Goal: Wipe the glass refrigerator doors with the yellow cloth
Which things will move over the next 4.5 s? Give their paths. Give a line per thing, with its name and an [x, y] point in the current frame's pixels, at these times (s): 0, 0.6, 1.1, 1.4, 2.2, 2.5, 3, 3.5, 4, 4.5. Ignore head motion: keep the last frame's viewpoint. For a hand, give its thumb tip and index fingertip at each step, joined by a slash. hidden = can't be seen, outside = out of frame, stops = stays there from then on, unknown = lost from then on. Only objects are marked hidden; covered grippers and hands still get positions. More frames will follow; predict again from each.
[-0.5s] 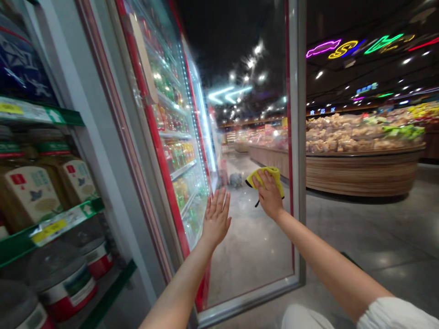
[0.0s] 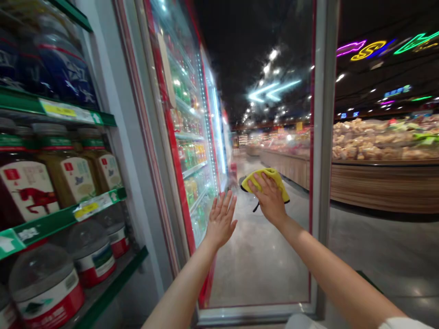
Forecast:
yellow cleaning cloth: [265, 184] [250, 187] [227, 185] [217, 184] [197, 183] [195, 181] [197, 178] [209, 186] [223, 187] [238, 176]
glass refrigerator door: [247, 151] [251, 159] [255, 161] [254, 161] [252, 156] [253, 155] [253, 155] [254, 151] stops
left hand: [235, 218]/[236, 197] [218, 221]/[212, 199] [206, 221]/[197, 200] [196, 226]/[188, 205] [183, 230]/[173, 210] [173, 233]/[167, 208] [174, 231]/[169, 204] [180, 216]/[174, 195] [190, 203]/[185, 183] [205, 194]/[203, 173]
right hand: [260, 191]/[247, 181] [242, 195]/[230, 187] [221, 197]/[209, 190] [208, 198]/[197, 193] [180, 203]/[178, 202] [179, 198]/[177, 197] [183, 193]/[175, 187] [196, 197]/[184, 189] [211, 195]/[200, 186] [227, 187]/[215, 178]

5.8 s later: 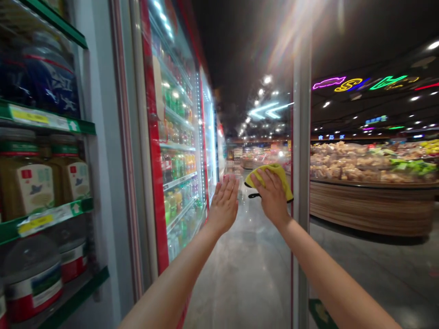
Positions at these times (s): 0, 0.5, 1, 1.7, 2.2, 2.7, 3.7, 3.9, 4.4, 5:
yellow cleaning cloth: [270, 182] [283, 183] [285, 186] [283, 162] [266, 168] [250, 177] [225, 176] [213, 169] [195, 171] [178, 172]
glass refrigerator door: [225, 164] [223, 162] [224, 157] [221, 148] [222, 148] [222, 155] [229, 157] [227, 156] [230, 158] [230, 159]
left hand: [234, 200]/[238, 180] [243, 200]/[246, 181] [252, 197]/[256, 179] [248, 194]/[250, 175] [232, 193]/[234, 175] [218, 196]/[218, 177] [187, 204]/[187, 185] [182, 203]/[182, 184] [171, 209]/[168, 188] [159, 212]/[153, 191]
right hand: [265, 192]/[251, 179] [273, 191]/[263, 177] [280, 189]/[273, 172] [278, 170]/[272, 152] [262, 174]/[252, 162] [241, 185]/[234, 171] [212, 182]/[201, 179] [203, 176]/[193, 170] [182, 180]/[174, 177] [159, 185]/[153, 187]

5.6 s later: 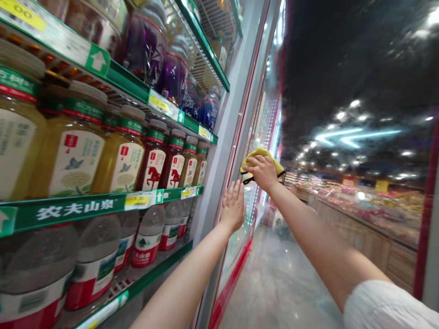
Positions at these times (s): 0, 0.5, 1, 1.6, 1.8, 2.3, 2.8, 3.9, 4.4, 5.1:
yellow cleaning cloth: [262, 164] [263, 154] [285, 172] [295, 174] [328, 178] [367, 194] [386, 197] [392, 203] [407, 175] [391, 184]
glass refrigerator door: [329, 178] [333, 175] [331, 179] [328, 179] [326, 178] [322, 174] [316, 169] [308, 163] [300, 153] [300, 154]
left hand: [243, 205]/[243, 185] [244, 194]/[244, 175] [245, 191]/[246, 172] [256, 190]/[261, 170] [266, 191]/[272, 171] [298, 197]/[306, 176] [309, 195]/[315, 176] [312, 195]/[316, 177] [333, 188]/[343, 166] [337, 186]/[349, 168]
right hand: [246, 172]/[242, 172] [249, 163]/[243, 164] [269, 178]/[261, 170] [282, 179]/[273, 169] [307, 179]/[300, 166] [345, 189]/[335, 171] [370, 198]/[360, 177] [381, 203]/[374, 179] [397, 180]/[397, 157] [382, 189]/[371, 170]

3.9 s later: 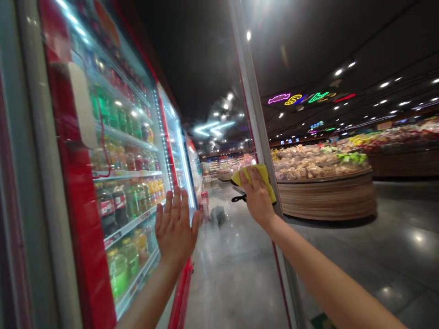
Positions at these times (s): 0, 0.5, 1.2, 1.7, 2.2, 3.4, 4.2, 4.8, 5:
yellow cleaning cloth: [255, 183] [254, 157] [249, 168] [243, 166] [216, 162] [157, 178] [99, 196] [85, 152] [98, 165]
glass refrigerator door: [175, 175] [155, 166] [162, 166] [153, 175] [152, 181] [161, 192] [150, 200] [156, 195] [157, 196]
left hand: [196, 210]/[185, 191] [210, 193]/[203, 170] [215, 188]/[214, 167] [194, 194]/[195, 175] [177, 198]/[177, 178] [109, 219]/[110, 198] [54, 241]/[50, 214] [48, 217]/[42, 192] [53, 214]/[47, 188]
right hand: [251, 185]/[239, 167] [251, 163]/[245, 143] [247, 173]/[235, 160] [233, 172]/[227, 164] [209, 171]/[201, 164] [147, 189]/[129, 187] [75, 221]/[61, 224] [72, 174]/[53, 177] [76, 182]/[52, 181]

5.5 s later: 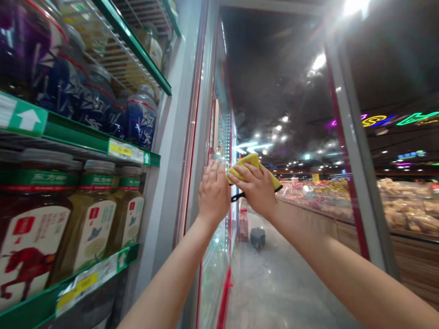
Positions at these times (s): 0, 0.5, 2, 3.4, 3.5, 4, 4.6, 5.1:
yellow cleaning cloth: [252, 172] [275, 162] [346, 170] [299, 167] [303, 158] [268, 152] [234, 164] [217, 165]
glass refrigerator door: [280, 192] [276, 190] [271, 175] [265, 179] [269, 182] [274, 189] [277, 194] [277, 196]
left hand: [225, 180]/[227, 162] [248, 178]/[251, 162] [311, 179]/[318, 166] [267, 183]/[270, 168] [259, 186]/[262, 170] [230, 191]/[232, 172] [218, 206]/[218, 187] [206, 205]/[200, 179]
right hand: [240, 180]/[228, 173] [271, 172]/[256, 163] [339, 173]/[329, 158] [297, 174]/[283, 162] [297, 167]/[285, 155] [266, 163]/[253, 155] [225, 175]/[213, 168] [210, 173]/[195, 171]

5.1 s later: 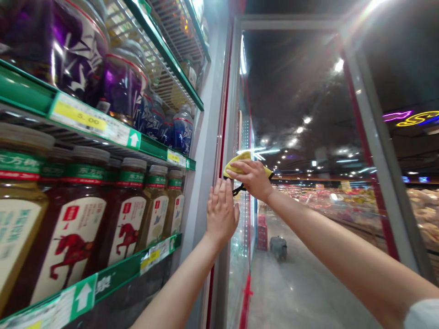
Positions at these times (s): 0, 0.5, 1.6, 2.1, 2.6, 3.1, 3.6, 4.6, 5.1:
yellow cleaning cloth: [244, 167] [242, 145] [247, 227] [245, 163] [286, 148] [351, 159] [352, 163] [352, 167] [355, 168]
glass refrigerator door: [303, 196] [302, 191] [310, 202] [308, 196] [296, 193] [287, 186] [295, 179] [285, 119] [281, 118]
left hand: [235, 202]/[231, 179] [224, 178]/[223, 158] [229, 269]/[231, 242] [240, 208]/[240, 185] [262, 186]/[263, 169] [311, 179]/[318, 164] [325, 182]/[327, 170] [324, 174]/[338, 155] [321, 174]/[331, 160]
right hand: [238, 174]/[225, 172] [236, 152]/[224, 148] [237, 251]/[232, 250] [239, 171]/[228, 165] [282, 154]/[274, 143] [351, 169]/[342, 154] [348, 173]/[341, 159] [356, 178]/[342, 164] [361, 178]/[343, 165]

